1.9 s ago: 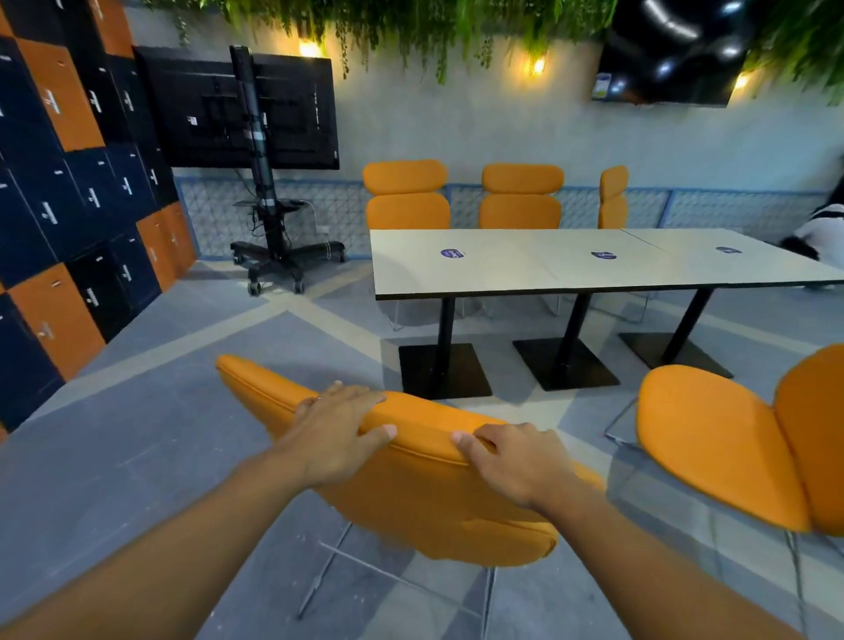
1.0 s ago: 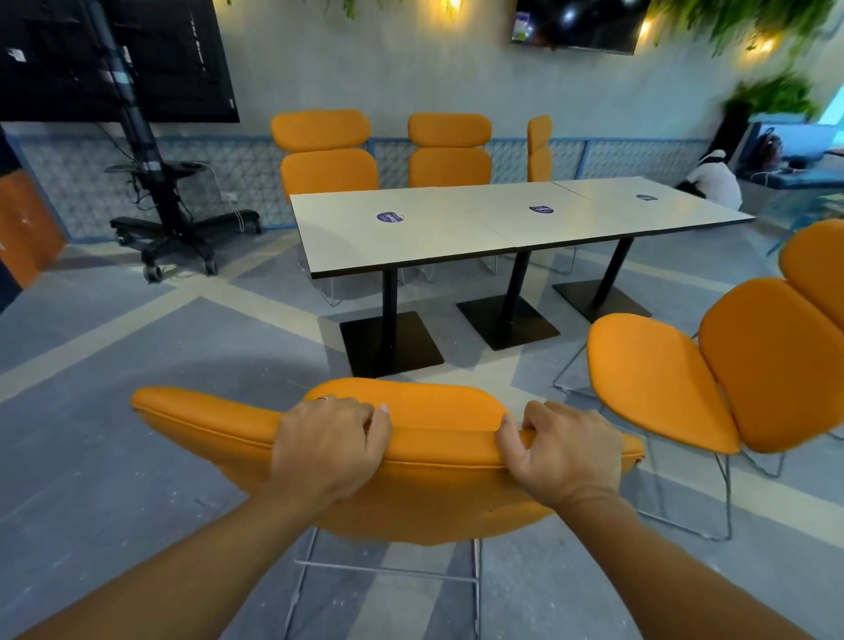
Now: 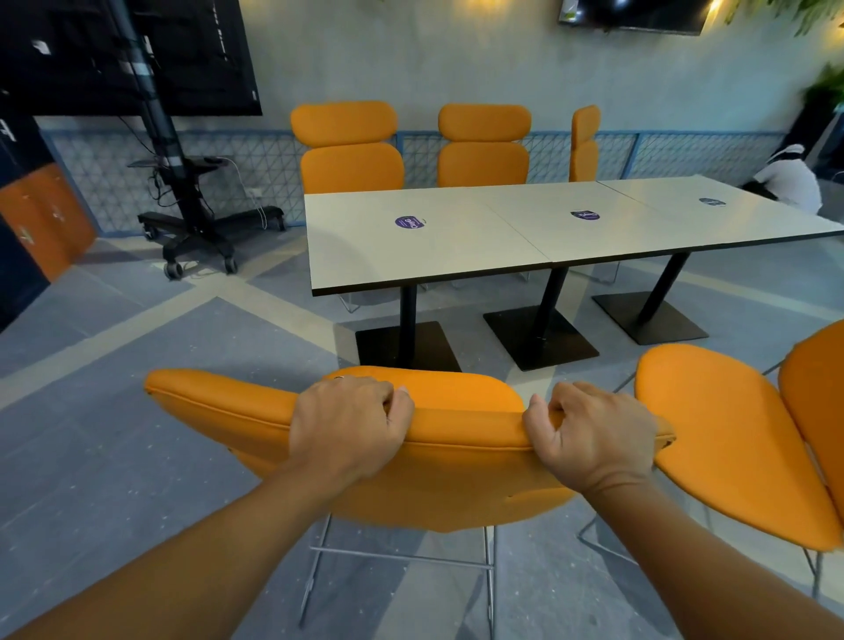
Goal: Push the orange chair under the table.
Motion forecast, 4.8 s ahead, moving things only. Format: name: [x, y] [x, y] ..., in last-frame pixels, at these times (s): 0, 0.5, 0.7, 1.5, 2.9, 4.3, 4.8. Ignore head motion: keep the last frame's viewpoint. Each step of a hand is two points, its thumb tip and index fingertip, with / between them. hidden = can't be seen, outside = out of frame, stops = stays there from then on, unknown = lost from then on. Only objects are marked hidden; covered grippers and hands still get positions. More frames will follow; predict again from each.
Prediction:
orange padded chair: [429, 465] [440, 395] [426, 381] [407, 325] [437, 265] [411, 392] [411, 392]
left hand: [401, 384]/[374, 425] [407, 333]/[383, 366] [391, 320]/[366, 350] [390, 273]/[371, 300] [411, 221]/[399, 246] [219, 201]/[218, 192] [164, 194]/[165, 182]
right hand: [538, 388]/[562, 427] [521, 338]/[543, 372] [484, 329]/[508, 365] [473, 282]/[485, 312] [472, 230]/[483, 249] [264, 199]/[273, 196] [214, 203]/[225, 191]

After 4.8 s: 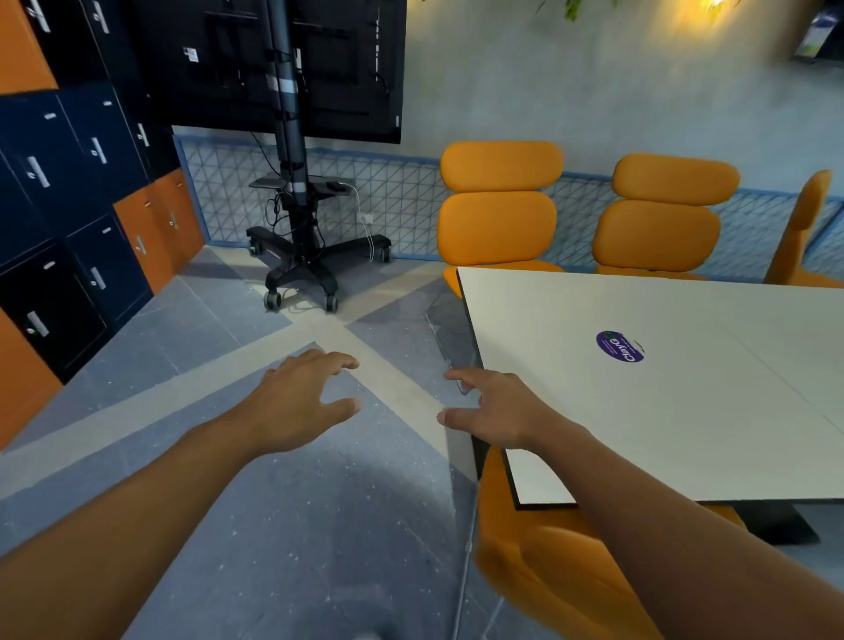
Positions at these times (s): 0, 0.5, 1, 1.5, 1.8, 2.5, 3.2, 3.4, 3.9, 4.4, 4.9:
left hand: [361, 399]/[357, 357] [337, 295]/[335, 272] [339, 246]/[341, 233] [335, 207]/[341, 203] [355, 197]/[361, 195] [397, 176]/[401, 176] [419, 161]/[425, 162] [432, 160]/[439, 162] [474, 145]/[481, 147] [484, 137]/[507, 138] [487, 143]/[505, 149]
right hand: [437, 410]/[445, 368] [386, 316]/[396, 295] [381, 266]/[390, 255] [371, 228]/[384, 223] [386, 216]/[398, 214] [431, 196]/[442, 199] [458, 142]/[471, 150] [464, 133]/[480, 143] [475, 139]/[497, 145] stops

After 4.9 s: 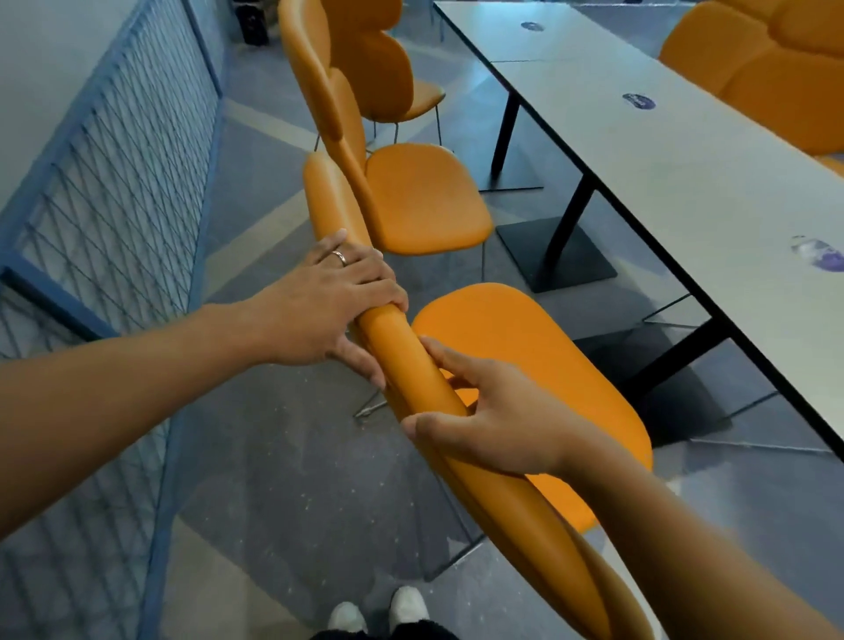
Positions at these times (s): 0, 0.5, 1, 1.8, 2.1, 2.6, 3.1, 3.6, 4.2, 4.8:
orange padded chair: [468, 402] [466, 401] [458, 390] [488, 385] [514, 372] [529, 343] [534, 332] [541, 343] [562, 331] [544, 323]
left hand: [395, 381]/[407, 310] [386, 364]/[405, 309] [381, 263]/[373, 287] [409, 303]/[416, 264] [454, 291]/[462, 250] [499, 252]/[504, 218] [504, 245]/[500, 210] [475, 238]/[510, 201] [518, 212]/[543, 177] [483, 206]/[510, 178]
right hand: [404, 421]/[422, 327] [389, 403]/[414, 325] [381, 320]/[434, 335] [469, 297]/[482, 377] [526, 280]/[534, 352] [562, 240]/[562, 300] [560, 233]/[559, 288] [530, 323]/[615, 313] [573, 292]/[647, 287] [523, 283]/[592, 288]

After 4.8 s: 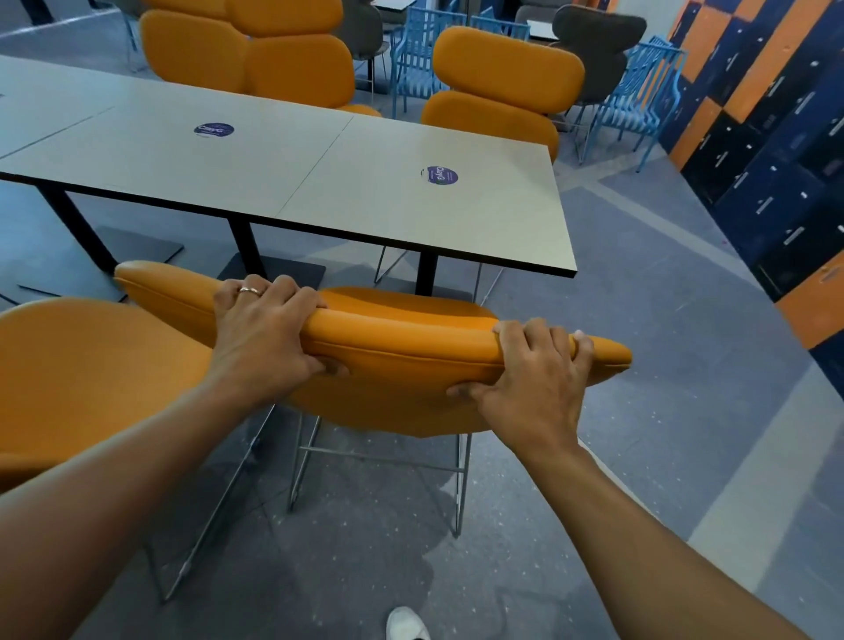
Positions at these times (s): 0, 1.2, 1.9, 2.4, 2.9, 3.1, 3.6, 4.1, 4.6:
orange padded chair: [402, 369] [432, 328] [434, 304] [435, 305] [426, 291] stops
left hand: [344, 362]/[321, 309] [418, 286]/[392, 243] [424, 248]/[405, 209] [429, 246]/[411, 204] [376, 260]/[363, 232] [321, 320]/[311, 304] [79, 500]/[75, 463] outside outside
right hand: [450, 383]/[499, 336] [501, 299]/[535, 256] [503, 260]/[532, 225] [503, 266]/[530, 226] [430, 265]/[423, 252] [377, 328]/[364, 306] [228, 476]/[223, 439] outside outside

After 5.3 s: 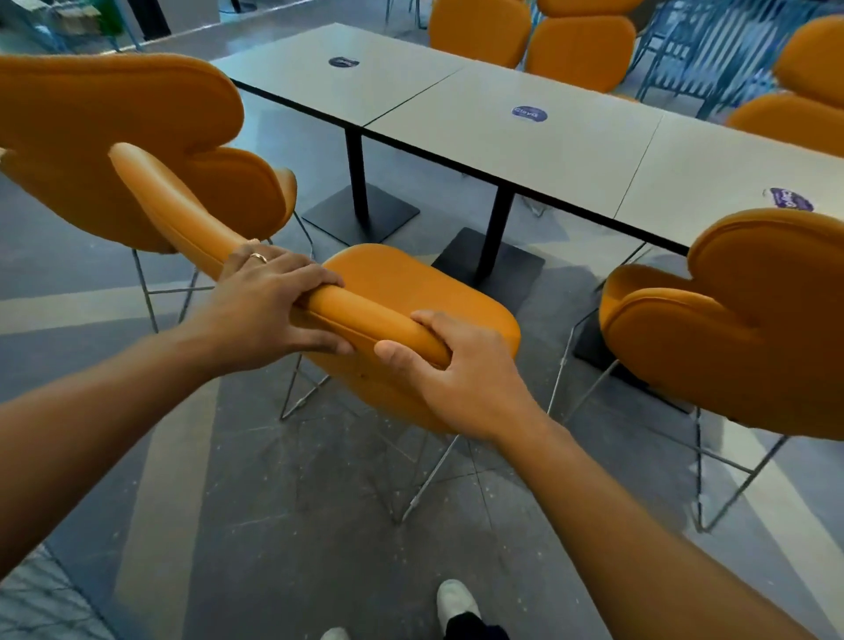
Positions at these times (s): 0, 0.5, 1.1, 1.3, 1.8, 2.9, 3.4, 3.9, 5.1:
orange padded chair: [350, 323] [371, 325] [405, 305] [411, 301] [425, 306] [436, 316] [432, 320] [443, 310] [496, 264]
left hand: [353, 341]/[344, 280] [373, 321]/[365, 279] [549, 269]/[505, 244] [573, 258]/[526, 237] [521, 267]/[505, 212] [344, 267]/[347, 204] [319, 258]/[328, 200] [348, 240]/[350, 189] [474, 173]/[471, 137]
right hand: [386, 342]/[404, 317] [392, 308]/[418, 313] [572, 249]/[572, 257] [592, 242]/[590, 247] [590, 248]/[602, 239] [449, 268]/[514, 255] [411, 277]/[489, 258] [434, 268]/[489, 232] [551, 190]/[591, 162]

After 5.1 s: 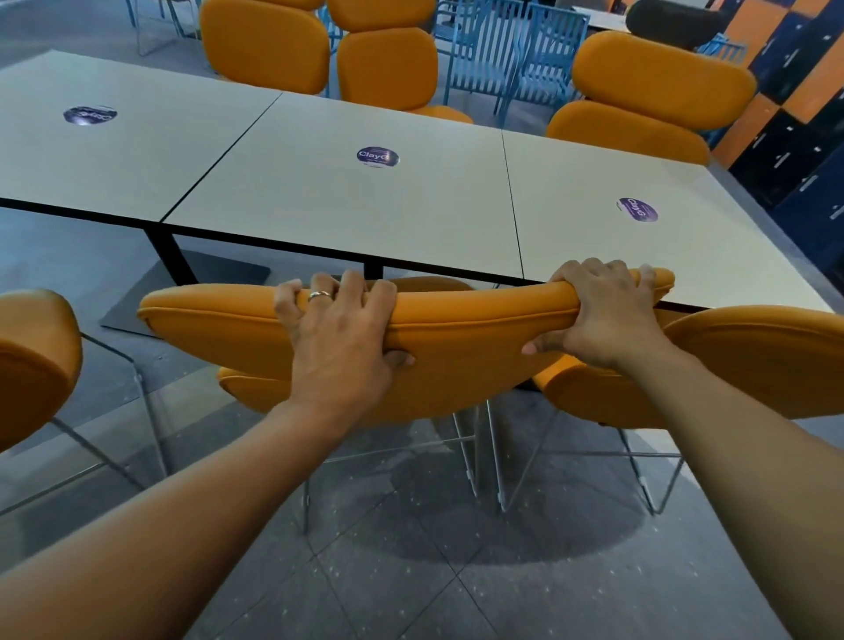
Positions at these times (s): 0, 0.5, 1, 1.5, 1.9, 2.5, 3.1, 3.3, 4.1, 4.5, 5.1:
orange padded chair: [409, 354] [414, 356] [405, 364] [388, 382] [378, 400] [353, 376] [359, 334] [363, 320] [366, 307] stops
left hand: [411, 351]/[387, 298] [422, 360]/[394, 290] [360, 362]/[325, 300] [328, 410]/[282, 358] [329, 436]/[279, 389] [267, 382]/[232, 324] [290, 312]/[257, 265] [297, 289]/[263, 245] [291, 263]/[274, 219] [172, 243]/[167, 222] outside
right hand: [518, 339]/[548, 282] [477, 349]/[512, 283] [433, 348]/[486, 294] [409, 396]/[462, 338] [416, 417]/[463, 347] [356, 369]/[417, 315] [363, 308]/[418, 266] [363, 289]/[418, 253] [365, 274]/[408, 239] [250, 242]/[261, 231] outside/[16, 366]

